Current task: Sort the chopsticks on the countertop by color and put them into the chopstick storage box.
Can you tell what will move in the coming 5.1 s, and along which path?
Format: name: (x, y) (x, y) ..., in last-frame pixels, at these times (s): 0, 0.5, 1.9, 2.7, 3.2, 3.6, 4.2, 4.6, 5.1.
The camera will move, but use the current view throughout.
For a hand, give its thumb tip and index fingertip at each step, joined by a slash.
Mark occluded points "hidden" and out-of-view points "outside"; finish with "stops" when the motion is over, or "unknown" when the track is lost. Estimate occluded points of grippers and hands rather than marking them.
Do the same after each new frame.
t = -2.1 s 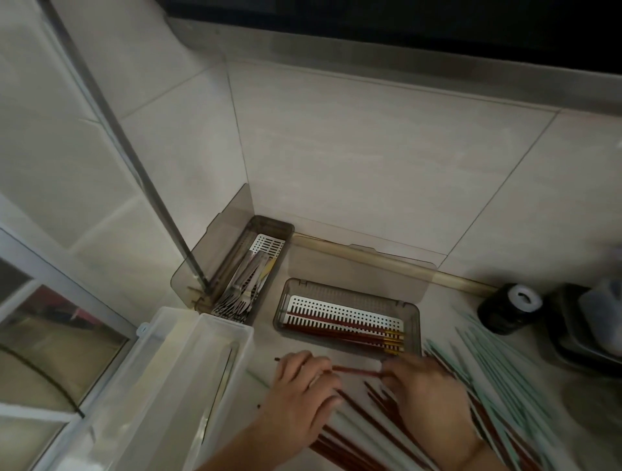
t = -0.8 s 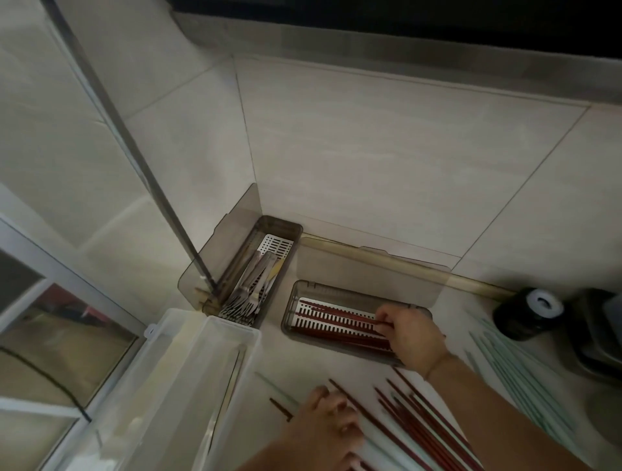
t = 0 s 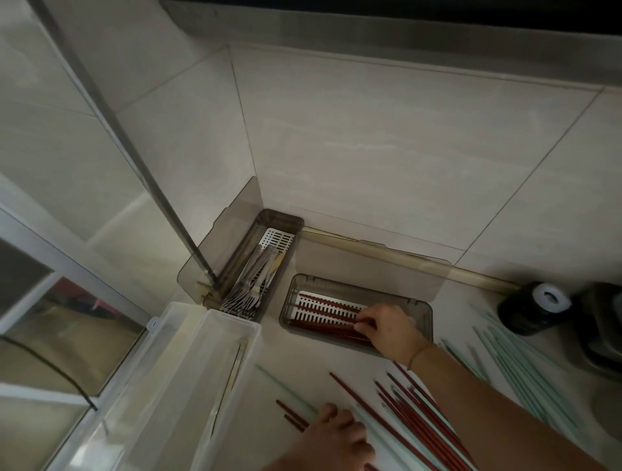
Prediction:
small bunch of red chopsticks: (345, 458) (345, 458) (339, 459) (337, 327) (348, 333) (348, 333) hidden hidden hidden
red chopstick with gold end: hidden hidden hidden (338, 442) (346, 453) (377, 387) (353, 319) hidden hidden
red chopstick with gold end: (386, 424) (386, 424) (386, 424) (386, 424) (386, 424) (386, 424) (386, 424) (381, 414) (371, 316)
left hand: (365, 460)/(353, 451) (376, 451)/(371, 454) (332, 465)/(325, 456) (307, 345)/(310, 335) outside/(325, 449) (349, 392)/(342, 352) (350, 414)/(356, 399) (354, 397)/(357, 394) (319, 342)/(306, 299)
right hand: (356, 322)/(356, 318) (388, 463)/(391, 460) outside/(360, 464) (356, 327)/(354, 322) (369, 415)/(369, 415) (403, 400)/(393, 387) (365, 321)/(360, 312) (385, 409)/(382, 403) (374, 313)/(368, 310)

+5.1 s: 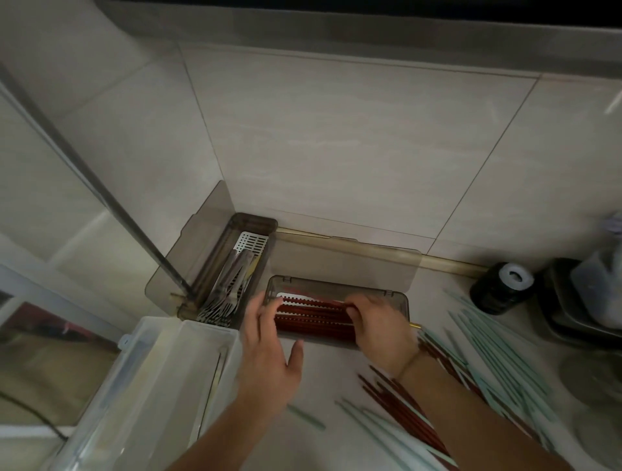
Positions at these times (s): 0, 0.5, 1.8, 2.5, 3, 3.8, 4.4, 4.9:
red chopstick with gold end: (345, 311) (335, 320) hidden hidden hidden hidden hidden hidden
small bunch of red chopsticks: (408, 420) (408, 420) (429, 445) (431, 443) (337, 319) (332, 317) hidden hidden
small bunch of red chopsticks: hidden hidden hidden hidden (416, 432) (424, 439) (337, 317) (338, 312)
left hand: (299, 342)/(282, 300) (310, 444)/(307, 428) (373, 419)/(384, 418) (389, 428)/(387, 425) (311, 340)/(310, 309) (373, 401)/(377, 399) (310, 324)/(309, 313) (379, 417)/(389, 411)
right hand: (351, 308)/(345, 305) (337, 320)/(327, 310) (442, 469)/(442, 468) outside (365, 317)/(362, 312) (434, 439)/(434, 436) (368, 326)/(363, 320) (369, 317)/(359, 310)

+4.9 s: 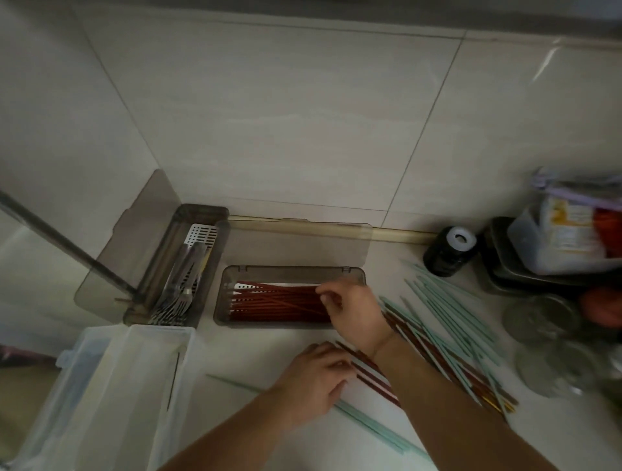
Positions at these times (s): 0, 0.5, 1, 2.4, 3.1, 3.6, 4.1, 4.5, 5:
red chopstick with gold end: (391, 399) (406, 400) (298, 292) (301, 302) hidden hidden hidden hidden hidden
red chopstick with gold end: hidden hidden hidden (392, 391) (291, 298) hidden hidden hidden hidden
red chopstick with gold end: hidden hidden hidden (403, 383) (412, 392) (417, 397) (416, 393) (335, 310) (297, 301)
left hand: (345, 389)/(355, 381) (354, 377)/(359, 377) (260, 317)/(250, 295) (336, 349)/(337, 339) (300, 357)/(308, 345) (360, 365)/(372, 361) (375, 381)/(377, 374) (295, 309)/(296, 295) (289, 349)/(299, 345)
right hand: (328, 295)/(318, 289) (418, 404)/(410, 396) (321, 295)/(311, 288) (411, 394)/(401, 387) (313, 305)/(304, 302) (435, 413)/(434, 411) (430, 407)/(430, 405) (371, 322)/(363, 315) (326, 302)/(324, 299)

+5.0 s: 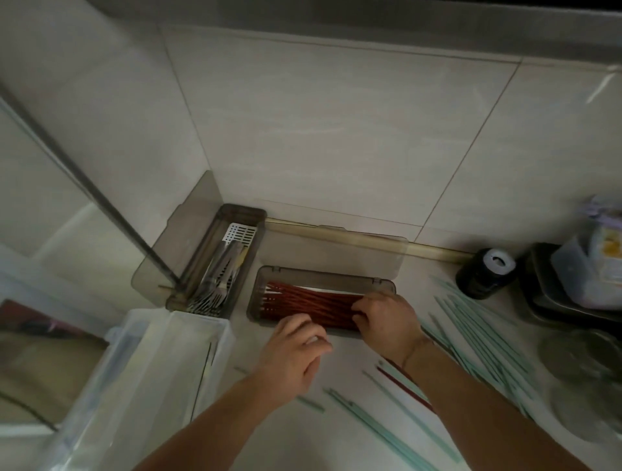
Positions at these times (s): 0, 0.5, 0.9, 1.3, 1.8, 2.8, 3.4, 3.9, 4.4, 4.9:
pair of red chopsticks: (420, 396) (420, 396) (451, 419) (414, 373) (329, 303) (327, 305) hidden hidden hidden hidden
red chopstick with gold end: hidden hidden hidden hidden hidden (447, 412) (335, 301) hidden hidden hidden
left hand: (316, 352)/(327, 350) (379, 393)/(386, 384) (398, 387)/(397, 378) (361, 351)/(364, 348) (318, 335)/(316, 318) (391, 372)/(403, 365) (313, 325)/(309, 309) (357, 364)/(362, 356) (422, 387)/(429, 379) (426, 390)/(431, 386)
right hand: (355, 311)/(352, 308) (464, 426)/(456, 424) (460, 437)/(461, 435) (436, 378)/(427, 364) (351, 315)/(341, 310) (456, 443)/(462, 432) (370, 306)/(358, 298) (419, 326)/(415, 322) (478, 432)/(482, 419) (486, 441)/(487, 433)

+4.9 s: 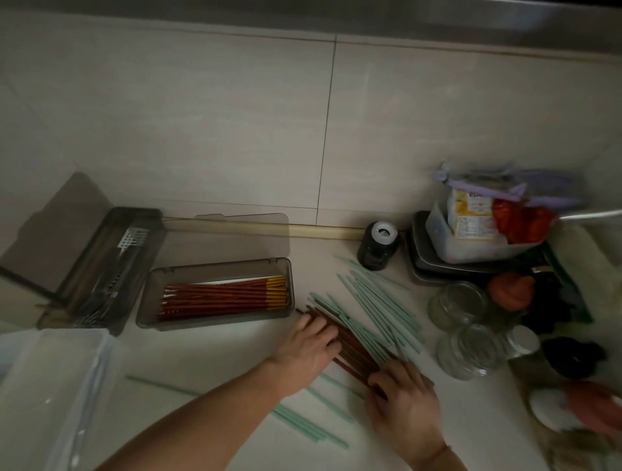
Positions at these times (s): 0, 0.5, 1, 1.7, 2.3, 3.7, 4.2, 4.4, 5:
red chopstick with gold end: (364, 381) (282, 301) (218, 294) hidden hidden hidden hidden hidden hidden
red chopstick with gold end: hidden hidden hidden (365, 363) (365, 363) (227, 289) (220, 291) hidden hidden
pair of red chopsticks: hidden hidden hidden hidden (376, 354) (354, 339) (355, 364) (331, 347) (223, 297)
left hand: (324, 362)/(327, 358) (233, 322)/(220, 305) (226, 326)/(228, 324) (336, 356)/(343, 350) (335, 371)/(335, 358) (242, 291)/(247, 284) (329, 376)/(336, 354) (305, 350)/(319, 341) (194, 393)/(203, 377)
right hand: (372, 398)/(374, 390) (329, 314)/(321, 306) (255, 295)/(243, 293) (394, 381)/(391, 371) (389, 382)/(395, 387) (363, 355)/(365, 352) (351, 377)/(355, 368) (329, 352)/(331, 351) (249, 292)/(241, 289)

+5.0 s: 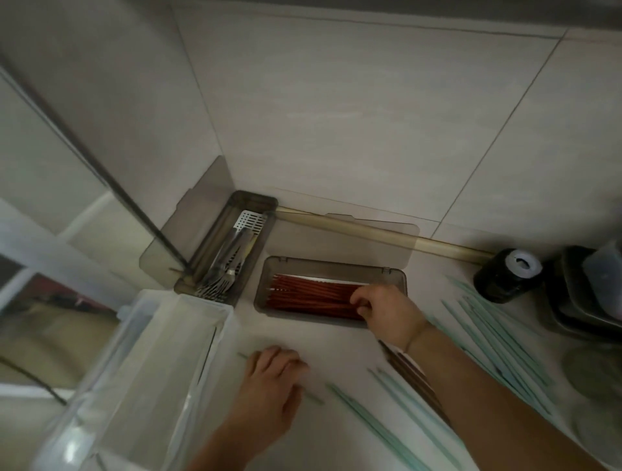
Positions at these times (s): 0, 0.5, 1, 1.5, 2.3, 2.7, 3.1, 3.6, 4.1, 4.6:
mint green chopstick: (280, 377) (294, 376) (334, 301) hidden hidden hidden hidden hidden hidden hidden
mint green chopstick: (374, 422) (374, 422) (399, 435) (388, 383) (339, 313) hidden hidden hidden hidden hidden
mint green chopstick: hidden hidden (380, 428) (380, 428) (372, 425) (350, 310) (331, 309) (327, 312) hidden hidden
mint green chopstick: hidden hidden hidden hidden hidden (394, 432) (395, 435) (395, 368) (331, 313) (346, 316)
mint green chopstick: (416, 421) (416, 421) (416, 421) (416, 421) (416, 421) (416, 421) (411, 416) (404, 410) (397, 403) (347, 308)
left hand: (301, 389)/(309, 375) (328, 384)/(324, 386) (352, 300)/(366, 303) (318, 287)/(334, 282) (356, 406)/(354, 416) (334, 309)/(335, 312) (327, 303)/(328, 307) (321, 335)/(325, 332) (383, 442)/(379, 419) (325, 302)/(329, 305)
right hand: (361, 300)/(351, 294) (376, 432)/(382, 423) (394, 430)/(396, 446) (401, 382)/(404, 395) (394, 308)/(391, 304) (414, 401)/(413, 389) (392, 429)/(389, 423) (393, 361)/(390, 366) (338, 306)/(331, 306) (423, 382)/(421, 383)

